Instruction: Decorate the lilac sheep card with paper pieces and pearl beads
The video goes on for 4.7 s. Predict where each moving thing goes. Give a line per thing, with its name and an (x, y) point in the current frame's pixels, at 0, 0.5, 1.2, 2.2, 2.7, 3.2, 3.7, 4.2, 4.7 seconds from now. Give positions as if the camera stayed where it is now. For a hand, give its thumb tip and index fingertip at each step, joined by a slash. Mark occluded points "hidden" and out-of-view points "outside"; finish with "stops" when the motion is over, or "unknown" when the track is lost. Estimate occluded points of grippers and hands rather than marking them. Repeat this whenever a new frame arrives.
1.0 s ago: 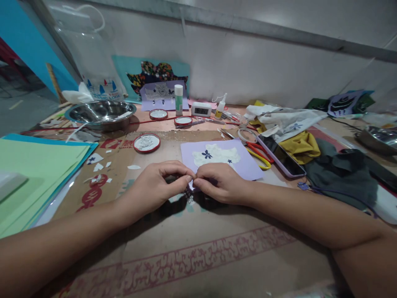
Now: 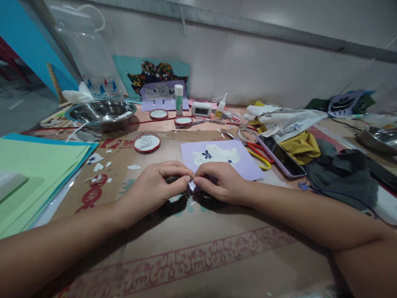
left hand: (190, 178)/(194, 185) (192, 174)/(196, 178) (195, 176)/(196, 181) (191, 179)/(193, 189) (191, 174)/(197, 179) (192, 174)/(195, 181) (190, 176)/(193, 183) (191, 178)/(194, 185) (192, 173)/(197, 177)
right hand: (193, 181)/(197, 187) (194, 176)/(196, 181) (194, 176)/(197, 183) (192, 183)/(196, 189) (193, 176)/(196, 181) (194, 174)/(196, 183) (192, 179)/(194, 184) (190, 182)/(194, 186) (194, 174)/(194, 177)

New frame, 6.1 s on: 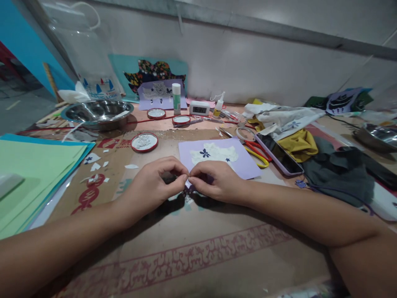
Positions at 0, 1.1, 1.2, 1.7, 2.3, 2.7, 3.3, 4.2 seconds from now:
clear strip of pearl beads: (187, 194) (184, 187) (185, 187) (182, 184) stops
left hand: (186, 176)/(186, 182) (169, 177)/(170, 179) (171, 177)/(171, 179) (171, 163)/(165, 174) (159, 156)/(154, 158) (132, 118)/(119, 135) unknown
right hand: (188, 181)/(191, 184) (195, 168)/(191, 170) (194, 168)/(190, 170) (192, 171)/(189, 173) (192, 172)/(189, 174) (193, 171)/(189, 174) (192, 174)/(188, 176) (187, 184)/(184, 186)

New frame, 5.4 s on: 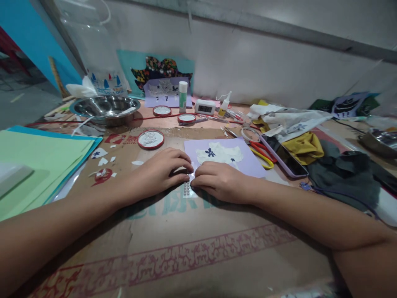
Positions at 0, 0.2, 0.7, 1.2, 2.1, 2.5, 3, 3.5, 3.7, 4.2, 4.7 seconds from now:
tiny paper piece: hidden hidden hidden hidden hidden hidden hidden hidden hidden (157, 132) (197, 167)
left hand: (190, 175)/(193, 173) (190, 175)/(193, 173) (190, 174)/(188, 172) (141, 130)/(144, 134) (150, 138)/(148, 143) (143, 133)/(148, 137) (144, 140)/(144, 145) (144, 134)/(141, 139) (144, 131)/(141, 137) (157, 132)/(155, 135) (196, 170)/(203, 173)
right hand: (197, 184)/(193, 189) (201, 185)/(195, 190) (201, 187)/(193, 191) (201, 184)/(195, 188) (200, 184)/(193, 188) (199, 184)/(193, 188) (199, 185)/(193, 189) (199, 185)/(193, 189) (199, 185)/(193, 189) (199, 183)/(192, 185) (199, 172)/(200, 169)

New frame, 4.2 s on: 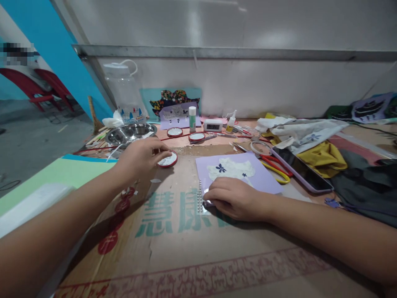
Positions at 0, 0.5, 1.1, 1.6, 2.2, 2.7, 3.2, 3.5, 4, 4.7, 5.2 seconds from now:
tiny paper piece: (171, 153) (208, 184) (209, 186) (210, 189) (211, 190) (210, 195) stops
left hand: (171, 153)/(170, 155) (208, 188)/(215, 190) (210, 189)/(215, 194) (209, 191)/(211, 196) (210, 193)/(214, 195) (208, 197)/(209, 202) (206, 197)/(207, 204) (204, 199)/(204, 207) stops
right hand: (211, 200)/(205, 202) (211, 189)/(211, 186) (212, 188)/(210, 189) (211, 193)/(211, 194) (210, 192)/(214, 193) (211, 199)/(212, 199) (210, 198)/(211, 197) (210, 200)/(209, 202) (208, 201)/(209, 201) (208, 199)/(209, 199) (209, 198)/(210, 200)

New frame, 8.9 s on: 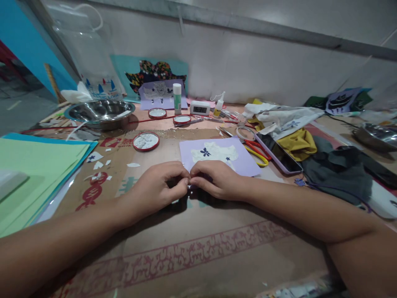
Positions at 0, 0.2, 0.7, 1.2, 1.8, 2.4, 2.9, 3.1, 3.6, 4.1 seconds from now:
tiny paper piece: (189, 178) (189, 178) (190, 176) (190, 174) (189, 177) (190, 174) (192, 170) hidden hidden hidden
left hand: (186, 179)/(187, 189) (185, 180)/(184, 189) (185, 178)/(186, 187) (189, 175)/(188, 184) (187, 177)/(184, 188) (186, 174)/(187, 183) (188, 172)/(191, 176) (180, 159)/(180, 163) (151, 127)/(135, 141) (132, 131)/(121, 137)
right hand: (190, 182)/(191, 182) (188, 184)/(191, 182) (191, 181)/(193, 181) (191, 176)/(193, 177) (188, 181)/(192, 181) (192, 176)/(193, 176) (195, 171)/(193, 170) stops

